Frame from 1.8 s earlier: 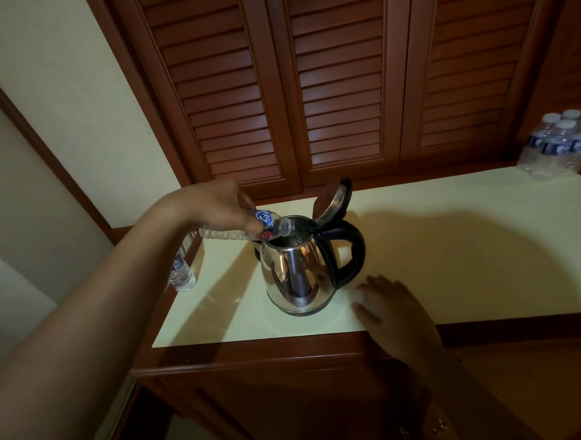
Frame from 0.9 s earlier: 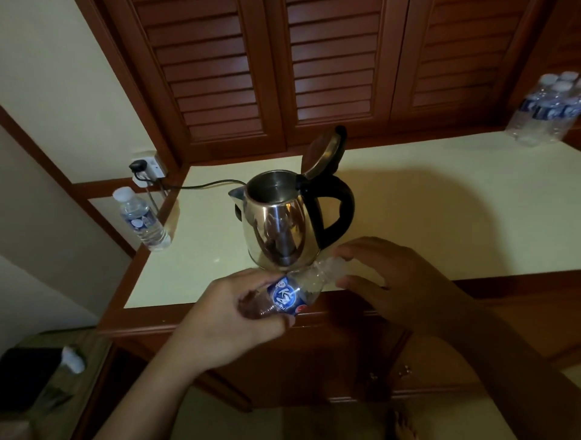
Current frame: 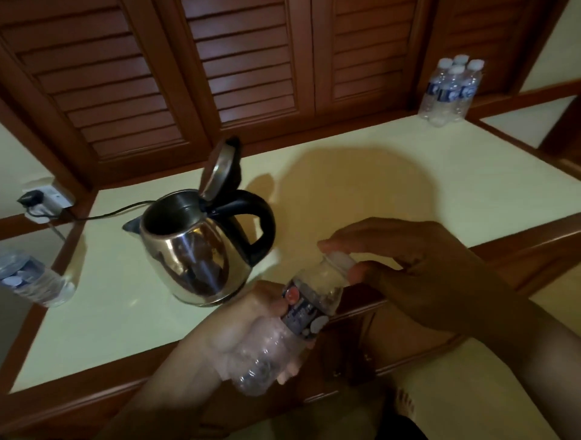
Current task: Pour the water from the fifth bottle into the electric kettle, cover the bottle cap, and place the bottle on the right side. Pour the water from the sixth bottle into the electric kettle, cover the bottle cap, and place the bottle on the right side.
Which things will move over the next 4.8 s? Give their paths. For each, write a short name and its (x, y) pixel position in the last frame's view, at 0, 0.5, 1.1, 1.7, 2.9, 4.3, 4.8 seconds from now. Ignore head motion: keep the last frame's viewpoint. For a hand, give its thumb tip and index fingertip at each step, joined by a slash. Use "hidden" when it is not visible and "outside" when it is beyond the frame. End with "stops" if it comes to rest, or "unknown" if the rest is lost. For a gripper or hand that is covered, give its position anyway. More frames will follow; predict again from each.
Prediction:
clear plastic water bottle with blue label: (290, 325) (423, 206) (494, 125) (465, 106) (472, 103) stops
white bottle cap: (340, 261) (473, 137) (552, 62) (478, 72) (489, 71) stops
left hand: (294, 321)/(305, 314) (443, 217)/(434, 206) (504, 133)/(500, 107) (479, 114)/(466, 96) (433, 135)/(435, 125) (89, 383)/(74, 362) (33, 327)/(2, 318)
right hand: (345, 267)/(323, 242) (454, 154)/(472, 184) (529, 69)/(526, 91) (495, 117)/(487, 115) (475, 135)/(467, 120) (173, 370)/(156, 348) (104, 357)/(102, 324)

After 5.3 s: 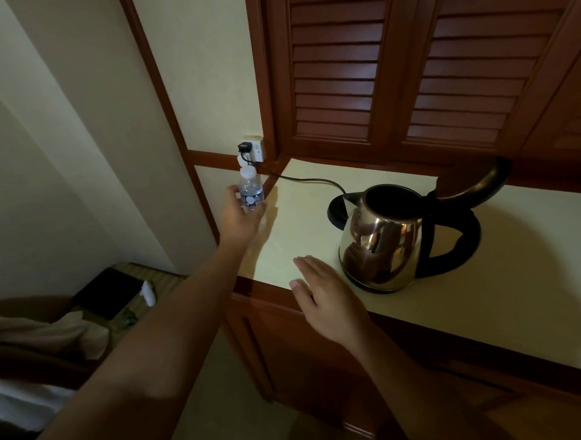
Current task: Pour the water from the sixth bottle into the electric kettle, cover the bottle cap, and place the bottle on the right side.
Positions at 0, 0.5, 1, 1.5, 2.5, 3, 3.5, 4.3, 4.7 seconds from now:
clear plastic water bottle with blue label: (251, 194) (300, 251) (333, 273) (353, 297) (371, 280) (367, 283) (349, 241) (343, 184) (339, 176)
white bottle cap: (248, 171) (306, 214) (345, 224) (379, 241) (452, 285) hidden hidden hidden hidden
left hand: (266, 204)/(243, 188) (308, 265)/(299, 228) (338, 286)/(346, 244) (351, 299)/(372, 268) (366, 290)/(387, 253) (363, 296)/(384, 259) (348, 251)/(370, 212) (361, 201)/(365, 163) (353, 194)/(371, 152)
right hand: (294, 280)/(295, 255) (301, 225)/(305, 195) (337, 232)/(328, 227) (367, 261)/(330, 224) (438, 293)/(442, 285) (424, 305)/(427, 302) (415, 294)/(450, 269) stops

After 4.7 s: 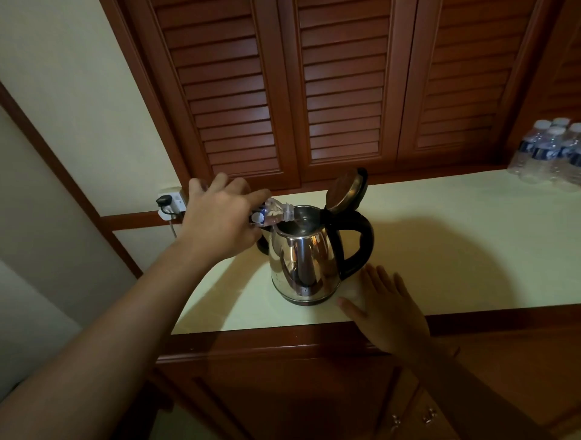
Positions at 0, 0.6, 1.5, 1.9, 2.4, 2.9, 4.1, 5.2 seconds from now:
clear plastic water bottle with blue label: (245, 210) (257, 201) (258, 260) (300, 323) (345, 319) (472, 273) outside (564, 161)
white bottle cap: hidden hidden (354, 291) (346, 296) (386, 285) (520, 226) outside (566, 141)
left hand: (262, 223)/(267, 184) (249, 217)/(269, 186) (272, 273)/(263, 226) (303, 352)/(307, 299) (348, 323)/(362, 285) (481, 262)/(498, 251) outside (578, 174)/(550, 167)
right hand: (343, 297)/(362, 263) (345, 298)/(358, 265) (351, 298)/(351, 289) (348, 310)/(343, 284) (393, 293)/(377, 273) (515, 221)/(508, 231) outside outside

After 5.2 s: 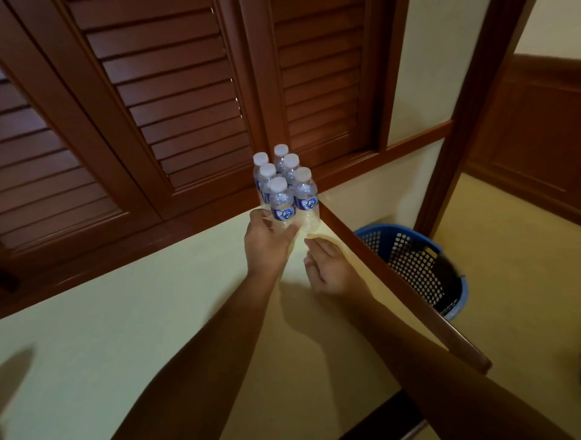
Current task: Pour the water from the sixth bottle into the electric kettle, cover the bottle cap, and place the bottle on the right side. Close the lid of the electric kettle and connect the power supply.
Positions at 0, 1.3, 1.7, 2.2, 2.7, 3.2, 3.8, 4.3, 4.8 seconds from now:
left hand: (298, 223)/(274, 217) outside unknown
right hand: (309, 258)/(310, 239) outside unknown

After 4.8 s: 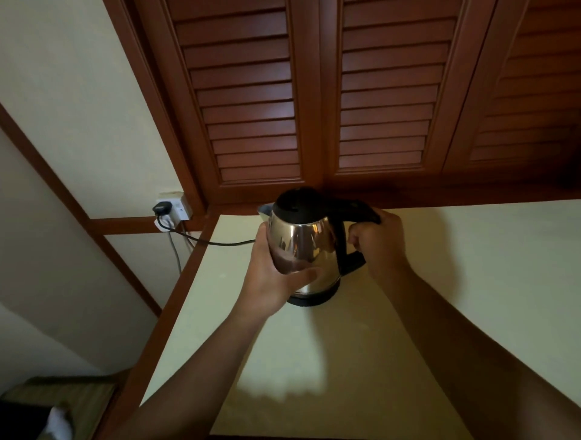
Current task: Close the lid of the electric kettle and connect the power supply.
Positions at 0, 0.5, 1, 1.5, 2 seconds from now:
left hand: (323, 274)/(290, 218) (320, 284)/(288, 227) (307, 290)/(291, 247) (281, 304)/(274, 247) (275, 309)/(270, 257)
right hand: (353, 240)/(348, 229) (352, 230)/(345, 215) (344, 235)/(358, 193) (346, 240)/(359, 194) (355, 279)/(380, 234)

